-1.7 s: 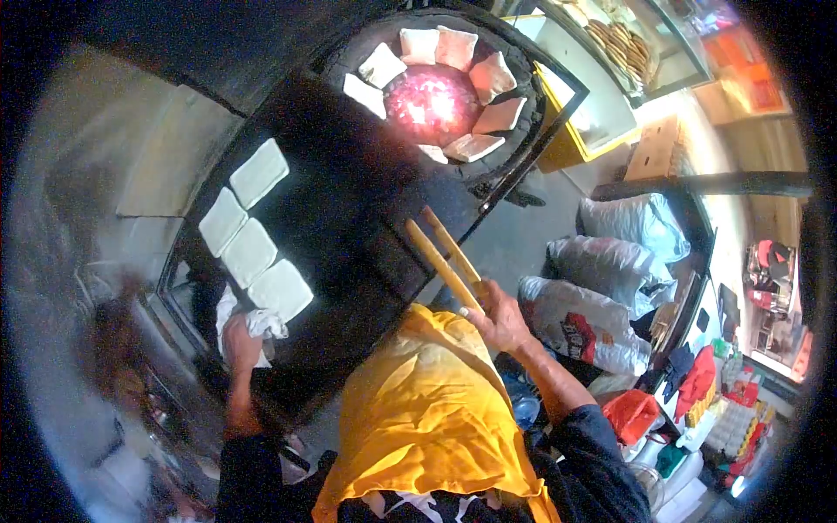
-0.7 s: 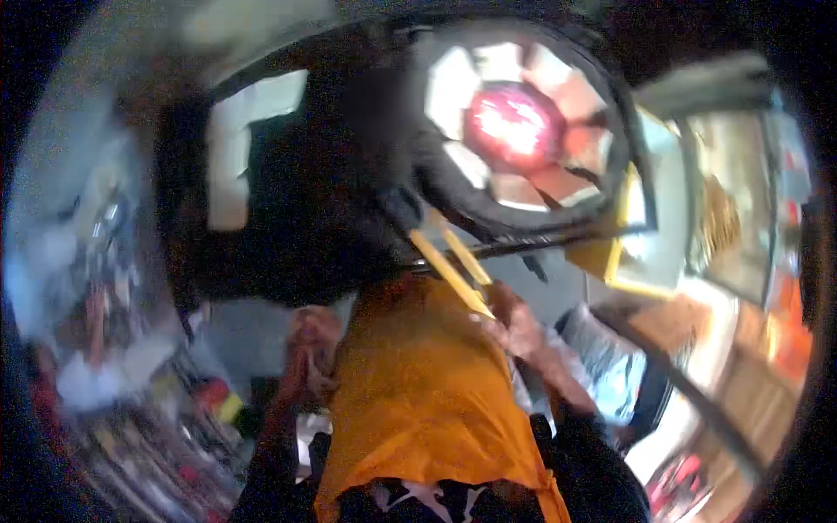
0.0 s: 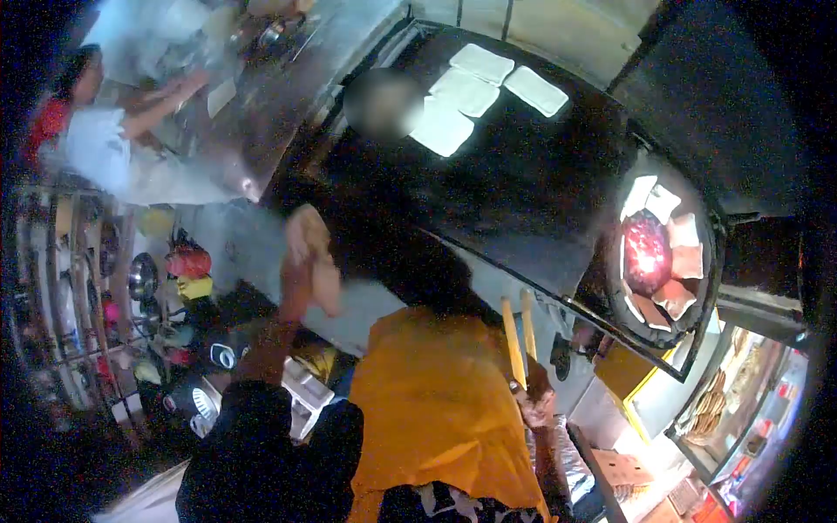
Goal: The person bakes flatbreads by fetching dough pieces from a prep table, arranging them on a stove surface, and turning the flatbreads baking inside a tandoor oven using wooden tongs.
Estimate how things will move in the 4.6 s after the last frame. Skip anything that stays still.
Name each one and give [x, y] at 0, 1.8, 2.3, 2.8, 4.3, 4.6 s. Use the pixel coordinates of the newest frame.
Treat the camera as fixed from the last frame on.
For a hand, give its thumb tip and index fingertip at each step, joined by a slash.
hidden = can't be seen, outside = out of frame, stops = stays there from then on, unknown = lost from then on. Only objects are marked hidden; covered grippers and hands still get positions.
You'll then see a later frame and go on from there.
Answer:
wooden tongs: [521, 340] [699, 210] [692, 217] [690, 284] [718, 252] [711, 282]
white cloth: [315, 259] [297, 150] stops
square flatbread: [663, 201] [681, 205] [678, 201] [582, 184] stops
left hand: [315, 257]/[301, 241] [456, 370]/[455, 359] [472, 368]/[471, 358] [472, 344]/[476, 342] [485, 336]/[490, 335] [486, 330]/[486, 329]
right hand: [513, 383]/[534, 362] [709, 219]/[712, 212] [711, 241]/[714, 229] [703, 297]/[694, 283] [723, 271]/[731, 264] [714, 299]/[721, 292]

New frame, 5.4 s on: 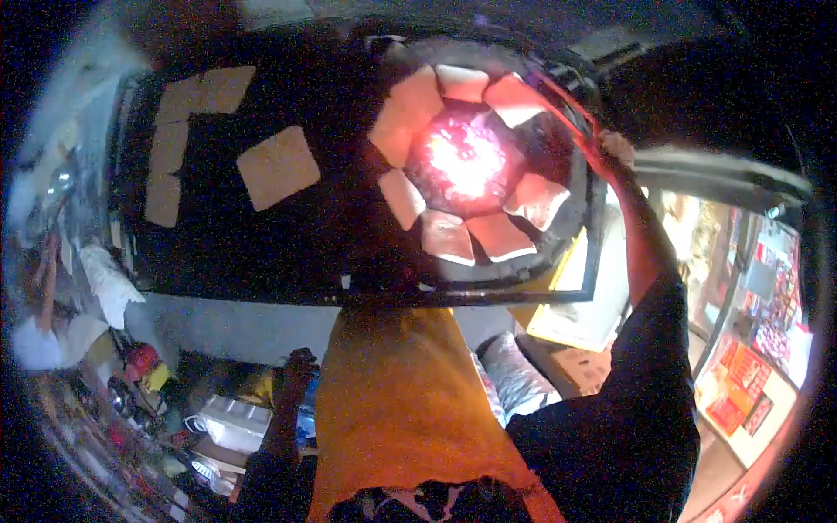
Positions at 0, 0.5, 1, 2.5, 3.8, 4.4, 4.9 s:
wooden tongs: [565, 110] [564, 253] [575, 181] [565, 230] [492, 275] [495, 250] [537, 247]
square flatbread: [536, 200] [537, 204] [542, 148] [544, 137] stops
square flatbread: [501, 237] [501, 237] [501, 237] [538, 199] [544, 192] stops
square flatbread: [447, 238] [447, 238] [447, 238] [447, 238] [450, 238] [448, 235] [507, 232]
left hand: [312, 363]/[310, 353] [313, 324]/[315, 318] [291, 335]/[295, 331] [302, 327]/[305, 322] [309, 323]/[312, 317] [312, 328]/[315, 322] [319, 332]/[319, 323]
right hand: [574, 142]/[594, 139] [568, 280]/[576, 288] [584, 207]/[592, 207] [578, 258]/[584, 269] [525, 305]/[532, 283] [527, 272]/[529, 247] [580, 272]/[573, 252]

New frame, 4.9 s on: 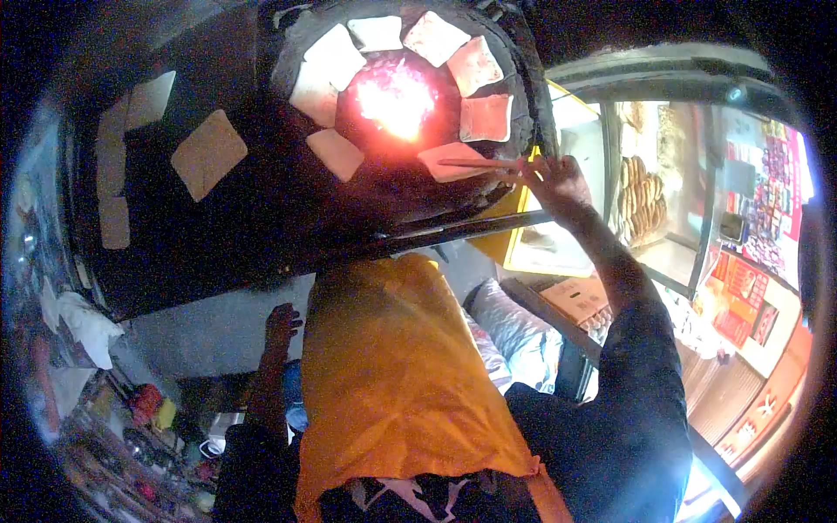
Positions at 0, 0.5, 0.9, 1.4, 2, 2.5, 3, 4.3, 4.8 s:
wooden tongs: [487, 166] [532, 172] [342, 244] [226, 198] [396, 237] [423, 216] [389, 239] [332, 179] [330, 179]
square flatbread: [209, 154] [209, 154] [209, 154] [204, 138] [390, 177] [407, 176] stops
left hand: [291, 313]/[290, 304] [288, 317]/[290, 310] [279, 317]/[280, 307] [216, 328]/[222, 325] [239, 322]/[238, 315] [258, 334]/[258, 330] [261, 322]/[264, 318] [238, 328]/[241, 320] [232, 327]/[234, 322]
right hand: [539, 184]/[526, 162] [571, 191]/[569, 163] [396, 279]/[394, 261] [245, 247]/[254, 245] [400, 262]/[399, 268] [422, 243]/[416, 219] [414, 293]/[424, 268] [337, 166]/[322, 175] [335, 162]/[318, 169]

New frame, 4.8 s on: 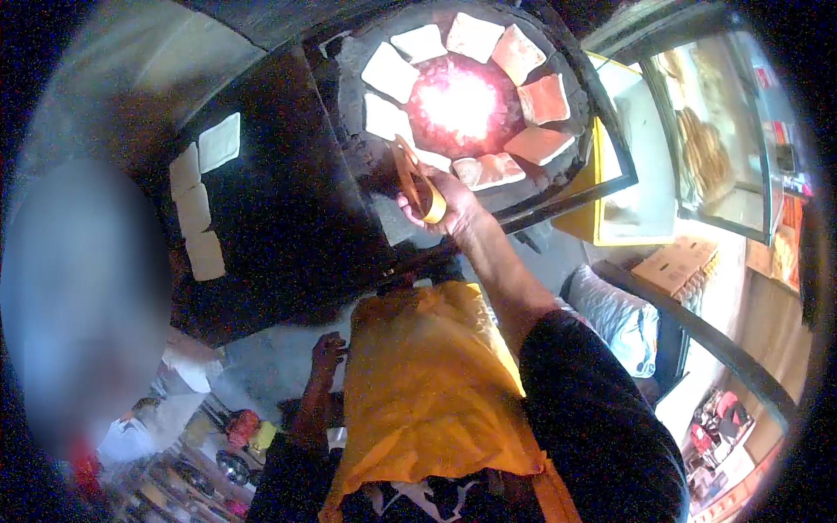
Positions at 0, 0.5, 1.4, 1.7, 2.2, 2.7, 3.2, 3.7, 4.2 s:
wooden tongs: [418, 180] [408, 143] [338, 71] [338, 66] [333, 54] [346, 69] [352, 66] [394, 116] [417, 133]
left hand: [337, 338]/[338, 335] [331, 332]/[332, 331] [299, 336]/[303, 330] [294, 346]/[298, 342] [292, 332]/[297, 332] [294, 338]/[297, 333] [298, 331]/[300, 329] [315, 336]/[314, 329] [319, 342]/[319, 333]
right hand: [420, 164]/[405, 173] [421, 125]/[398, 138] [366, 60]/[341, 58] [361, 53]/[335, 51] [362, 50]/[337, 46] [372, 53]/[339, 53] [381, 49]/[344, 47] [400, 145]/[415, 138] [432, 135]/[436, 130]

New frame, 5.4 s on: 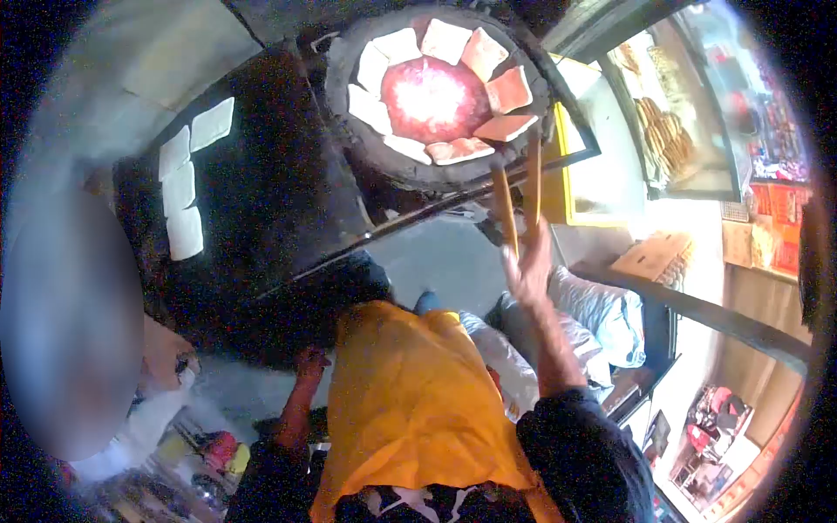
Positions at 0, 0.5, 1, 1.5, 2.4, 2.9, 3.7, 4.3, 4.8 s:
wooden tongs: [519, 203] [504, 271] [493, 312] [469, 306] [486, 317] [495, 310] [454, 251] [248, 328] [153, 310]
black sliding griddle plate: [249, 177] [249, 177] [249, 177] [261, 194] [324, 150] [448, 112] [428, 87] stops
left hand: [320, 350]/[319, 346] [354, 365]/[348, 356] [281, 350]/[283, 352] [164, 272]/[152, 267] [188, 200]/[205, 207] [312, 121]/[317, 131] [430, 324]/[440, 285] [255, 371]/[246, 357] [158, 359]/[133, 350]
right hand: [506, 247]/[538, 215] [511, 371]/[515, 370] [495, 333]/[497, 335] [500, 345]/[507, 350] [485, 343]/[491, 343] [502, 328]/[499, 332] [445, 333]/[468, 299] [420, 382]/[428, 374] [418, 366]/[421, 358]

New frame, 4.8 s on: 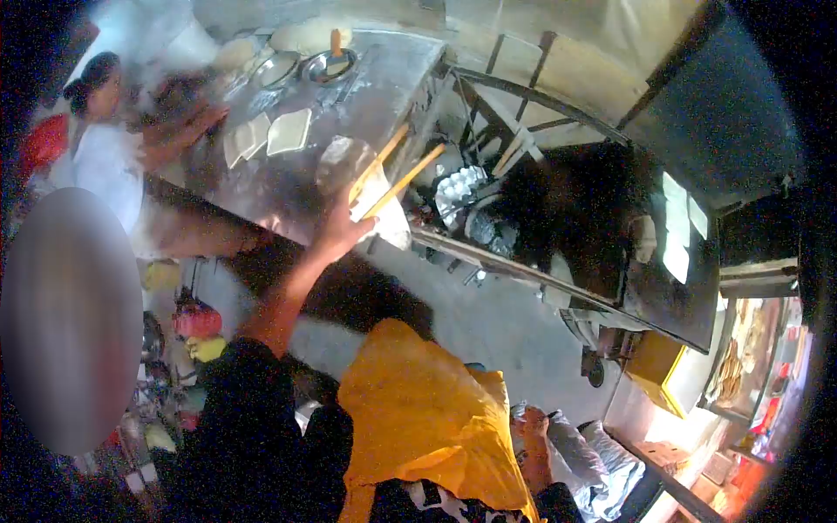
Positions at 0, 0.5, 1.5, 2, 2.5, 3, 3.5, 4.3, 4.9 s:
wooden tongs: [390, 177] [326, 140] stops
white cloth: [364, 190] [363, 194] [364, 110] stops
square raw dough piece: [289, 132] [289, 132] [295, 135] [280, 124] [445, 189] [602, 268] [699, 247] stops
left hand: [370, 218]/[353, 179] [359, 203]/[367, 165] [289, 122]/[286, 108] [271, 113]/[272, 112] [402, 165]/[416, 157] [594, 250]/[594, 247] [625, 264]/[621, 265] [532, 247]/[526, 251] [233, 177]/[233, 178]
right hand: [517, 416]/[521, 412] [443, 335]/[454, 322] [463, 353]/[463, 351] [423, 293]/[432, 284] [505, 202]/[475, 189] [638, 269]/[636, 264] [707, 282]/[703, 277] [670, 238]/[684, 235] [477, 269]/[491, 250]

